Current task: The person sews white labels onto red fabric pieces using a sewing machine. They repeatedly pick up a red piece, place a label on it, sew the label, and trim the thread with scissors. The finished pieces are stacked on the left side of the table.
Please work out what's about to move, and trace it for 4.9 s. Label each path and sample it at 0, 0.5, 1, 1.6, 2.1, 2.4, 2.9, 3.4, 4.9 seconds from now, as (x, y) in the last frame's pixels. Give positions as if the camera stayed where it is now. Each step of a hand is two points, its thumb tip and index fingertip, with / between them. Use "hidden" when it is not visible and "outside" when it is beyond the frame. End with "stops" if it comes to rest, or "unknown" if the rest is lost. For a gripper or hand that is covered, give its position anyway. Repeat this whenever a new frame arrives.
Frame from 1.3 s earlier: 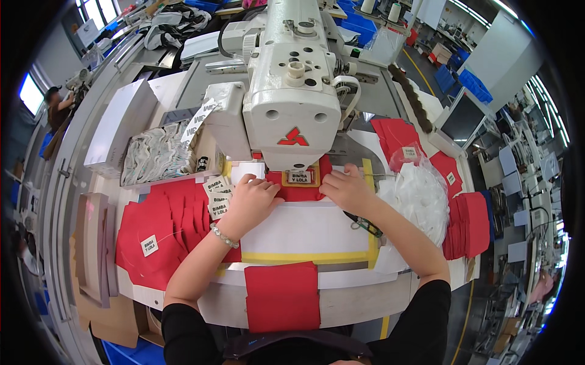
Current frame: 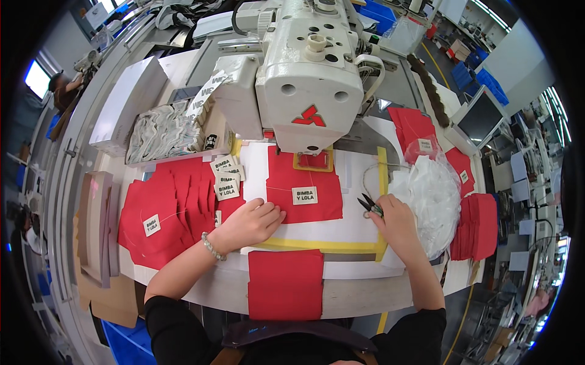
red fabric piece with white BIMBA Y LOLA label: (304, 189) (278, 201) (284, 238) (278, 244) (266, 255) (267, 256) (268, 256) (273, 253) (160, 227)
black and green thread snips: (373, 207) (372, 187) (318, 192) (313, 192) (400, 206) (408, 220) (389, 222) stops
left hand: (267, 224)/(282, 212) (283, 237)/(295, 231) (290, 285)/(299, 281) (276, 290)/(286, 287) (226, 284)/(238, 275) (222, 271)/(234, 258) (228, 272)/(236, 257) (230, 271)/(238, 256) (133, 220)/(131, 199)
right hand: (370, 218)/(378, 207) (363, 191)/(371, 184) (321, 196)/(315, 187) (318, 198)/(315, 189) (394, 205)/(399, 191) (402, 219)/(407, 206) (311, 276)/(311, 253) (290, 301)/(282, 291) (295, 296)/(284, 288)

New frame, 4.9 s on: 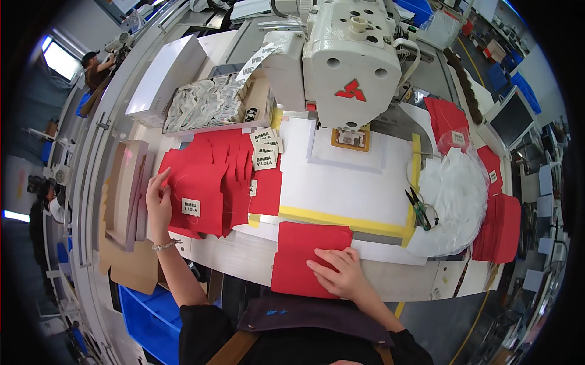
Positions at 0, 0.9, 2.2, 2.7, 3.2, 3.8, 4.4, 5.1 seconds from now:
left hand: (167, 186)/(166, 166) (352, 201)/(358, 194) (342, 198)/(350, 165) (347, 199)/(348, 156) (354, 193)/(359, 154) (360, 187)/(359, 146) (359, 185)/(362, 155) (317, 247)/(320, 243)
right hand: (319, 273)/(309, 263) (342, 257)/(339, 246) (364, 175)/(357, 163) (359, 174)/(355, 158) (358, 176)/(356, 162) (359, 177)/(356, 164) (361, 174)/(358, 161) (370, 185)/(369, 165)

